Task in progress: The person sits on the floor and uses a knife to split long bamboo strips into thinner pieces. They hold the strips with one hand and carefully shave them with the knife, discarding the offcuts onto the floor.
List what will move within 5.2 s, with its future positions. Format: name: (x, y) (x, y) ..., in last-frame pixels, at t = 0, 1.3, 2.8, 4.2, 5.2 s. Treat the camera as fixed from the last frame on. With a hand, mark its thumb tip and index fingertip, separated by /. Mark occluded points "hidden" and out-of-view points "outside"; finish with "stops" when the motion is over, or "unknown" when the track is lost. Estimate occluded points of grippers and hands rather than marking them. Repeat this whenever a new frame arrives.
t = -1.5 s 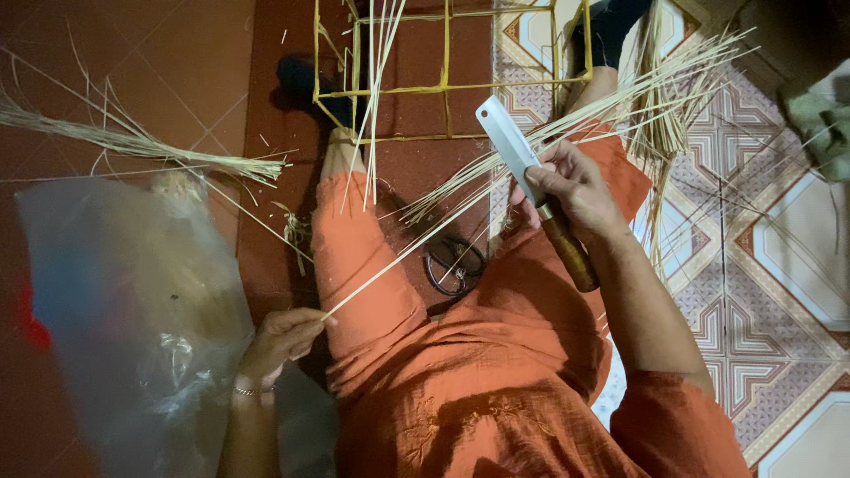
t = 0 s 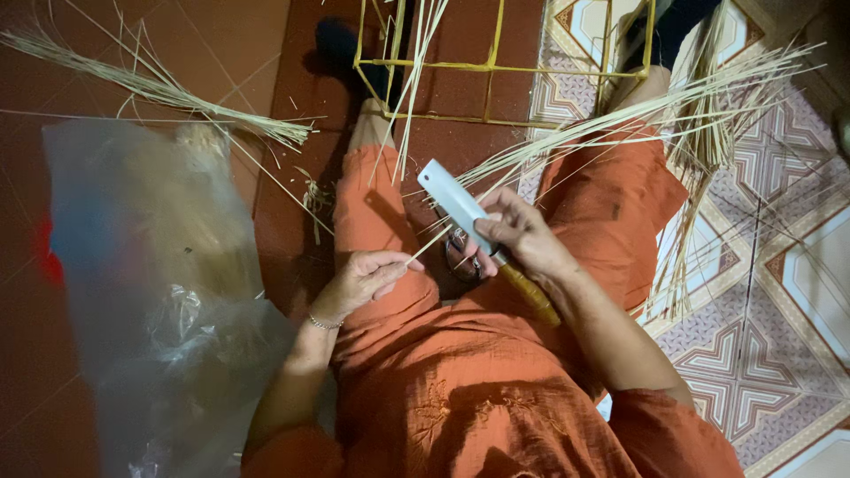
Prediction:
cleaver knife with wooden handle: (487, 242) (600, 172) (565, 242) (545, 246) (538, 251)
thin bamboo strip: (511, 179) (484, 194) (400, 67) hidden hidden
left hand: (401, 268)/(418, 268) (317, 301)/(330, 306) (438, 70)/(441, 69) (487, 230)/(487, 229) (489, 214)/(491, 194)
right hand: (479, 221)/(476, 215) (603, 137)/(601, 130) (572, 212)/(562, 208) (546, 213)/(538, 188) (540, 217)/(529, 199)

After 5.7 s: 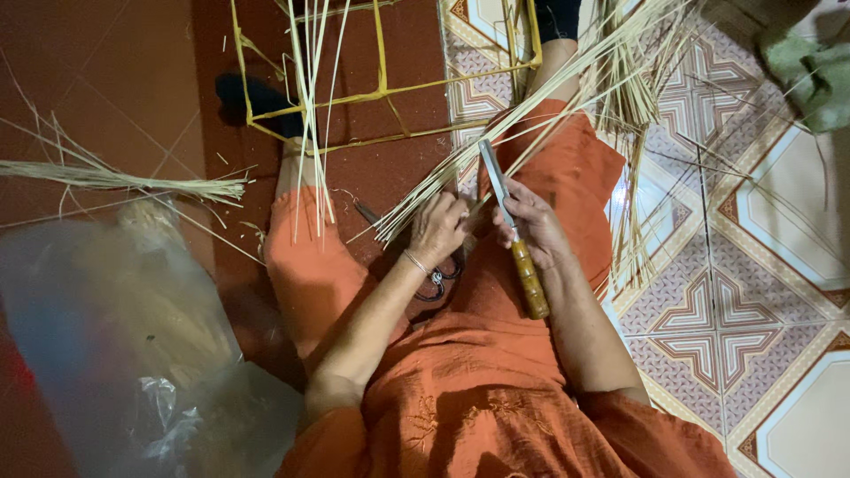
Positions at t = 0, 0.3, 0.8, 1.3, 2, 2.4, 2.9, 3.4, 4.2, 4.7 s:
cleaver knife with wooden handle: (514, 231) (514, 225) (516, 223) (506, 228) (486, 227) (454, 267) (462, 255) (471, 233) (476, 216) (455, 239)
thin bamboo strip: hidden hidden (542, 102) (540, 115) (515, 145) (509, 156) (498, 165) (471, 185) (452, 197) (483, 154)
left hand: (477, 209)/(469, 203) (445, 170)/(441, 163) (439, 170)/(442, 169) (447, 194)/(448, 193) (402, 258)/(406, 251) (416, 266)/(418, 261) (393, 300)/(396, 292) (359, 321)/(362, 313) (343, 330)/(344, 322) (392, 285)/(396, 280)
right hand: (507, 198)/(492, 176) (509, 193)/(497, 172) (514, 192)/(499, 169) (497, 201)/(483, 170) (483, 216)/(467, 172) (441, 253)/(430, 239) (450, 236)/(446, 226) (461, 217)/(457, 203) (467, 195)/(469, 189) (448, 224)/(449, 216)

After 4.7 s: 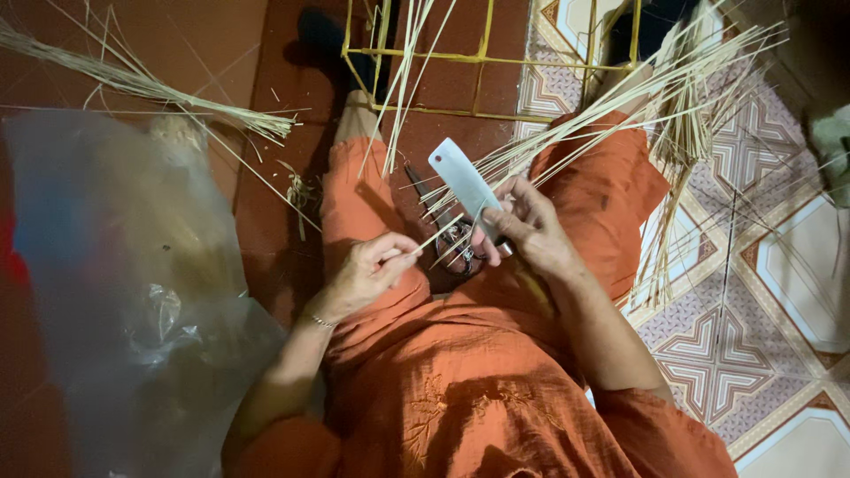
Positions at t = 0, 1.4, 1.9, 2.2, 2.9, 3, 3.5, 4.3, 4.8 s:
cleaver knife with wooden handle: (491, 226) (490, 217) (540, 180) (554, 169) (501, 224) (483, 240) (499, 208) (566, 156) (744, 147)
thin bamboo strip: (538, 153) (537, 153) (496, 172) (484, 172) (465, 105) (469, 109) (516, 132) (511, 144) (351, 107)
left hand: (414, 258)/(419, 254) (406, 252)/(407, 252) (364, 265)/(367, 266) (349, 265)/(352, 268) (381, 226)/(384, 223) (387, 227)/(390, 223) (405, 241)/(408, 238) (391, 246)/(396, 242) (299, 207)/(303, 204)
right hand: (489, 209)/(491, 203) (485, 202)/(486, 198) (538, 159)/(541, 154) (553, 145)/(556, 140) (499, 227)/(485, 180) (474, 238)/(463, 183) (496, 204)/(514, 132) (566, 150)/(574, 102) (776, 115)/(824, 86)

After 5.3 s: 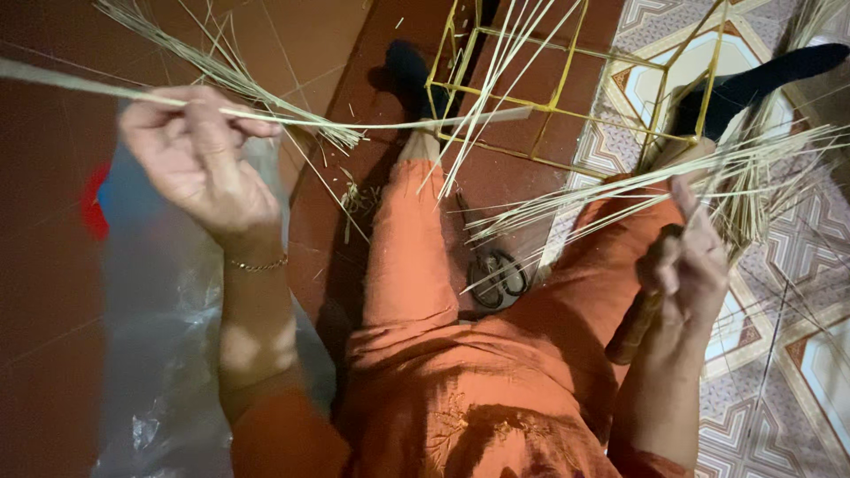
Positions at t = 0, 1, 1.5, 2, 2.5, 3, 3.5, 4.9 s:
cleaver knife with wooden handle: (660, 272) (554, 237) (513, 260) (536, 250) (535, 249) (507, 269) (511, 266) (585, 228)
thin bamboo strip: (246, 114) (389, 228) (480, 234) (535, 215) (521, 225) (484, 252) (498, 231) (506, 232)
left hand: (203, 110)/(192, 100) (458, 217)/(460, 208) (470, 241)/(473, 235) (442, 265)/(445, 262) (438, 271)/(441, 269) (476, 258)/(472, 257) (477, 243)/(483, 237) (411, 277)/(411, 276)
right hand: (692, 240)/(673, 188) (553, 219)/(541, 199) (509, 242)/(503, 221) (534, 233)/(535, 223) (531, 232)/(530, 222) (496, 252)/(492, 241) (509, 254)/(502, 230) (587, 206)/(592, 186)

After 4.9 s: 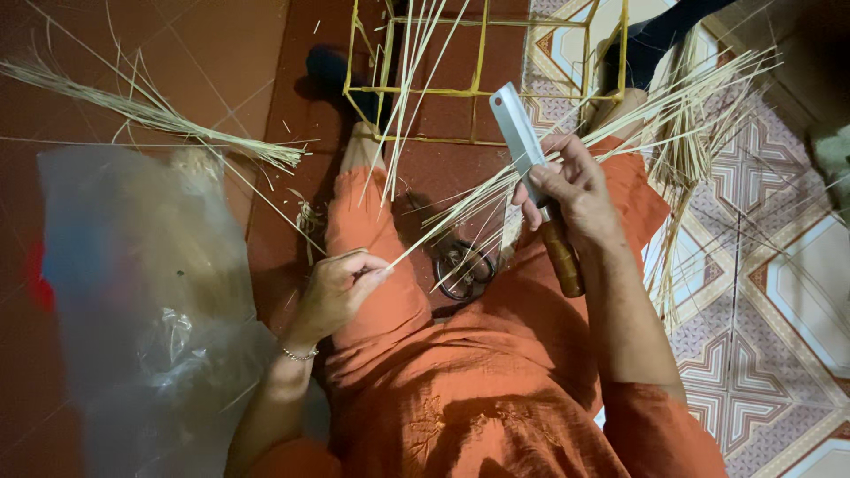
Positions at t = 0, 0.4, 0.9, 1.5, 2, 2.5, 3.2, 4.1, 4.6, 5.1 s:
cleaver knife with wooden handle: (539, 190) (565, 173) (700, 177) (550, 228) (559, 213) (530, 246) (553, 219) (565, 254) (557, 242) (499, 265)
thin bamboo strip: (465, 210) (460, 204) (417, 215) (320, 252) (482, 159) (341, 116) (386, 88) hidden hidden hidden
thin bamboo strip: hidden hidden hidden hidden hidden hidden hidden (593, 153) (591, 151) (582, 170)
left hand: (383, 273)/(383, 272) (363, 279)/(366, 276) (359, 268)/(361, 267) (406, 227)/(408, 223) (456, 228)/(454, 209) (362, 123)/(371, 113) (407, 96)/(395, 102) (480, 210)/(474, 213) (474, 209)/(471, 210) (437, 257)/(437, 256)
right hand: (536, 168)/(538, 148) (564, 146)/(566, 126) (726, 147)/(735, 137) (555, 205)/(542, 157) (573, 194)/(567, 149) (541, 204)/(529, 170) (560, 209)/(551, 188) (588, 215)/(580, 184) (572, 214)/(566, 183) (495, 237)/(489, 227)

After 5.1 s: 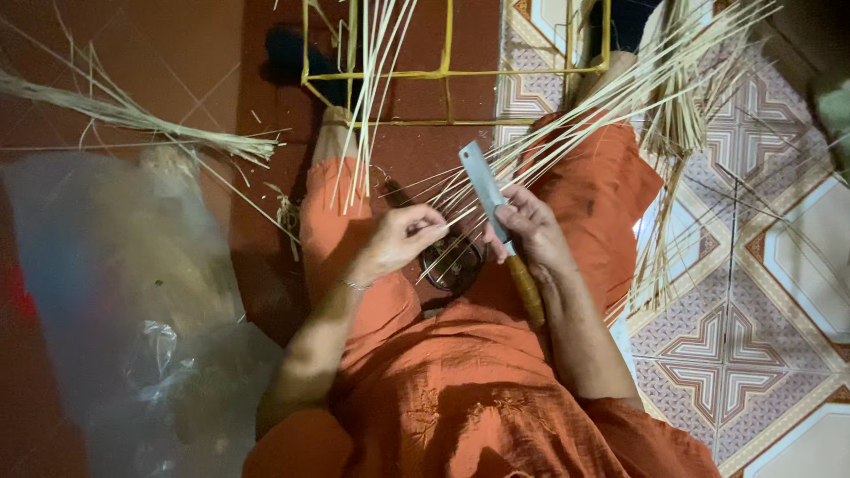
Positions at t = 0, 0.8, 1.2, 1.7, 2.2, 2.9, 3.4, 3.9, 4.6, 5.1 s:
cleaver knife with wooden handle: (505, 235) (479, 270) (487, 260) (510, 240) (493, 243) (505, 221) (522, 207) (554, 189) (678, 143) (466, 239)
thin bamboo strip: (584, 133) (562, 152) (547, 171) (500, 205) (494, 203) (492, 191) (485, 195) (468, 197) (389, 182) (522, 165)
left hand: (443, 231)/(443, 229) (421, 273)/(423, 267) (398, 288)/(400, 282) (337, 310)/(342, 305) (343, 320)/(347, 303) (344, 290)/(347, 288) (332, 297)/(335, 297) (299, 300)/(307, 298) (275, 289)/(284, 284) (415, 236)/(425, 236)
right hand: (499, 207)/(493, 197) (471, 248)/(461, 238) (482, 237)/(477, 232) (507, 216)/(507, 212) (489, 219)/(490, 215) (503, 200)/(501, 194) (519, 186)/(518, 180) (555, 163)/(556, 158) (691, 116)/(695, 118) (459, 220)/(443, 203)

